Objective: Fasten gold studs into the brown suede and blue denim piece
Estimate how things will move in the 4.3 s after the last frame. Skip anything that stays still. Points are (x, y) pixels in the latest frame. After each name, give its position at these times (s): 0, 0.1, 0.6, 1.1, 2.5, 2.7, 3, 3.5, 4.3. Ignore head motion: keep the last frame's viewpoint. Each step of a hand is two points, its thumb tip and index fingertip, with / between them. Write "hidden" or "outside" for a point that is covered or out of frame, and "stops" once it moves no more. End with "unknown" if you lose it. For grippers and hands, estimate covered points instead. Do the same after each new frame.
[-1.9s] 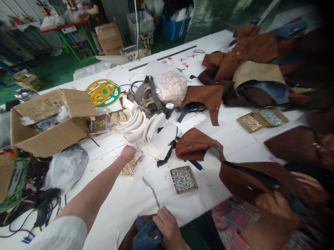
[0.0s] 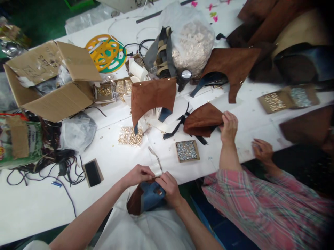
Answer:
brown suede and blue denim piece: (147, 197) (147, 197) (148, 195) (150, 191) (159, 180) (158, 179) (160, 178) (156, 178) (155, 183)
left hand: (153, 178)/(154, 177) (153, 178)/(154, 177) (153, 176)/(157, 173) (155, 172)/(158, 171) (154, 184)/(156, 182) (153, 186)/(157, 184) (146, 196)/(146, 199) unknown
right hand: (157, 183)/(156, 184) (157, 183)/(155, 184) (159, 180)/(157, 182) (161, 175)/(158, 175) (176, 177)/(174, 173) (168, 175)/(165, 173) (165, 174)/(161, 172) (163, 172)/(160, 172) (150, 177)/(145, 177)

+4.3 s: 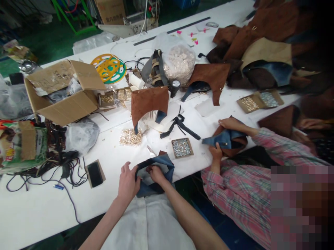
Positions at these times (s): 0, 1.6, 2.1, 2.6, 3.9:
right hand: (150, 171)/(146, 171) (146, 171)/(142, 171) (139, 172)/(136, 167) (140, 172)/(139, 172) (150, 172)/(148, 168)

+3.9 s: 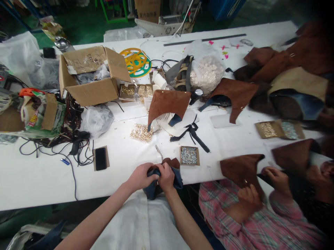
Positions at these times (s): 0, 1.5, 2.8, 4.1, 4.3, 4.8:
brown suede and blue denim piece: (159, 178) (169, 187) (164, 183) (167, 179) (168, 179) (172, 176)
left hand: (156, 176)/(156, 168) (162, 183)/(168, 179) (151, 171)/(151, 171) (175, 133)/(172, 134) (172, 135)/(172, 134) (173, 155)/(171, 157)
right hand: (158, 169)/(156, 166) (175, 192)/(174, 176) (161, 168)/(159, 167) unknown

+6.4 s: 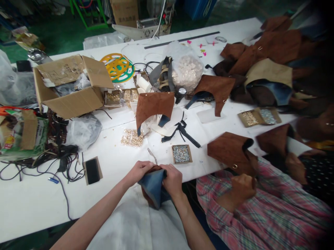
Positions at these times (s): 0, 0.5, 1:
brown suede and blue denim piece: (154, 186) (153, 183) (151, 171)
left hand: (154, 164)/(158, 169) (152, 161)/(150, 170) (142, 161)/(133, 155)

